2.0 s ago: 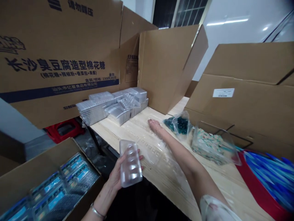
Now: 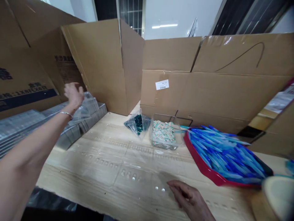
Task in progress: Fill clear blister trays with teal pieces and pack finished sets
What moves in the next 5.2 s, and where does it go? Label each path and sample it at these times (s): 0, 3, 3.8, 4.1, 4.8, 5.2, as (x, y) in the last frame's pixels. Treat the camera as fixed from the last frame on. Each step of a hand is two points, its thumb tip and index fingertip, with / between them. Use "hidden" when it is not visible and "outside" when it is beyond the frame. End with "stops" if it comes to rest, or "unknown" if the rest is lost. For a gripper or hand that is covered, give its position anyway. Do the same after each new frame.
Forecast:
stack of clear blister trays: (84, 98) (76, 101) stops
handful of dark teal pieces: hidden (134, 126) (155, 196) (157, 206) (154, 206) (152, 204)
small teal piece: hidden hidden (169, 189) (176, 194) (172, 195) (168, 199)
left hand: (85, 86)/(81, 86) (139, 119)/(137, 123) (162, 179)/(164, 180) (164, 188)/(166, 186) (161, 191)/(165, 186) (158, 190)/(162, 185)

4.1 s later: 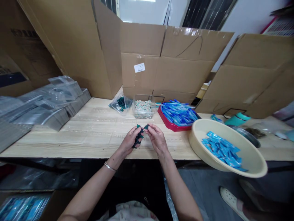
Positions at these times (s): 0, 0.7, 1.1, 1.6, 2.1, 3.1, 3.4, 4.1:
handful of dark teal pieces: (138, 138) (136, 138) (135, 139) (135, 140) (135, 144) (135, 146) (137, 146) (143, 147)
small teal piece: (147, 127) (145, 129) (142, 130) (141, 132) (167, 138) (181, 140) (182, 141) (177, 140)
left hand: (141, 127)/(143, 130) (139, 129)/(142, 130) (138, 130)/(141, 131) (139, 132)/(140, 135) (139, 137)/(142, 138) (139, 140)/(142, 141) (140, 140)/(143, 142) (148, 142)/(149, 145)
right hand: (149, 128)/(149, 125) (147, 130)/(145, 126) (145, 131)/(142, 128) (145, 133)/(143, 129) (168, 139)/(165, 136) (183, 139)/(180, 140) (184, 140)/(180, 140) (155, 139)/(153, 138)

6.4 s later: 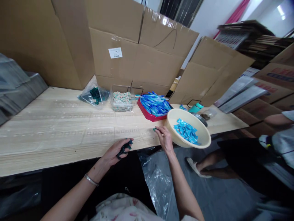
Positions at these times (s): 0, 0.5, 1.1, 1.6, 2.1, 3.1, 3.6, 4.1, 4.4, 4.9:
handful of dark teal pieces: (124, 148) (123, 148) (123, 147) (120, 145) (126, 145) (124, 139) (125, 138) (127, 138) (129, 141) (125, 144)
small teal piece: hidden hidden (128, 138) (127, 137) (133, 140) (129, 137) (130, 136) (130, 136) (140, 138) (150, 131)
right hand: (154, 131)/(153, 128) (156, 130)/(153, 130) (132, 139)/(130, 135) (130, 137)/(127, 136) (135, 138)/(131, 137) (133, 139)/(129, 137) (133, 138)/(132, 135) (134, 139)/(131, 132) (143, 136)/(141, 133) (152, 131)/(149, 130)

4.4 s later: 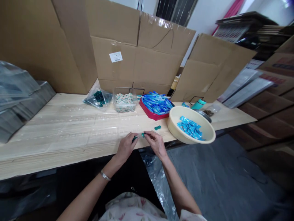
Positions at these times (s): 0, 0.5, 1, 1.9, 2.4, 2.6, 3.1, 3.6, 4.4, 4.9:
small teal piece: (143, 135) (153, 129) stops
left hand: (138, 138)/(139, 135) (136, 137)/(136, 138) (138, 137)/(138, 138) (133, 130)/(138, 135) (135, 131)/(138, 132) (137, 131)/(137, 131) stops
right hand: (147, 134)/(145, 131) (155, 129)/(152, 128) (155, 130)/(151, 128) (136, 137)/(134, 137) (141, 130)/(141, 130) (141, 131)/(140, 128) (141, 131)/(139, 127) (139, 132)/(137, 129) (139, 134)/(136, 131) (140, 133)/(138, 133)

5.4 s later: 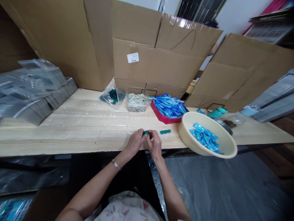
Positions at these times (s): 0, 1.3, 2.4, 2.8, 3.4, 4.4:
handful of dark teal pieces: (143, 135) (141, 143) (139, 143) (139, 139) (140, 140) (142, 147)
small teal piece: (147, 133) (158, 132) stops
small teal piece: hidden hidden (147, 133) (147, 133) (147, 136) (154, 135)
left hand: (146, 135)/(146, 135) (147, 137)/(147, 139) (146, 134)/(145, 135) (146, 134)/(145, 134) (146, 135)/(145, 137) (149, 137)/(149, 140)
right hand: (148, 135)/(146, 131) (159, 133)/(157, 133) (149, 134)/(149, 133) (149, 135)/(149, 132) (148, 137)/(149, 133) (156, 137)/(153, 134)

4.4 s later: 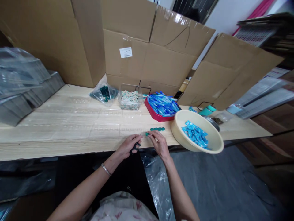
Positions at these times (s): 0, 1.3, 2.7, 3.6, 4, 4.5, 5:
handful of dark teal pieces: (136, 146) (131, 139) (133, 137) hidden hidden (134, 137) (131, 141)
small teal piece: (147, 134) hidden hidden hidden (148, 127) (148, 127) hidden
left hand: (142, 136)/(142, 139) (134, 129)/(136, 130) (141, 133)/(142, 130) (143, 135)/(145, 132) (141, 134)/(143, 130) (140, 135)/(142, 133) (138, 134)/(138, 135)
right hand: (150, 136)/(147, 133) (141, 134)/(141, 132) (143, 133)/(143, 129) (144, 132)/(144, 127) (144, 131)/(143, 127) (146, 130)/(145, 129) (144, 129)/(143, 127)

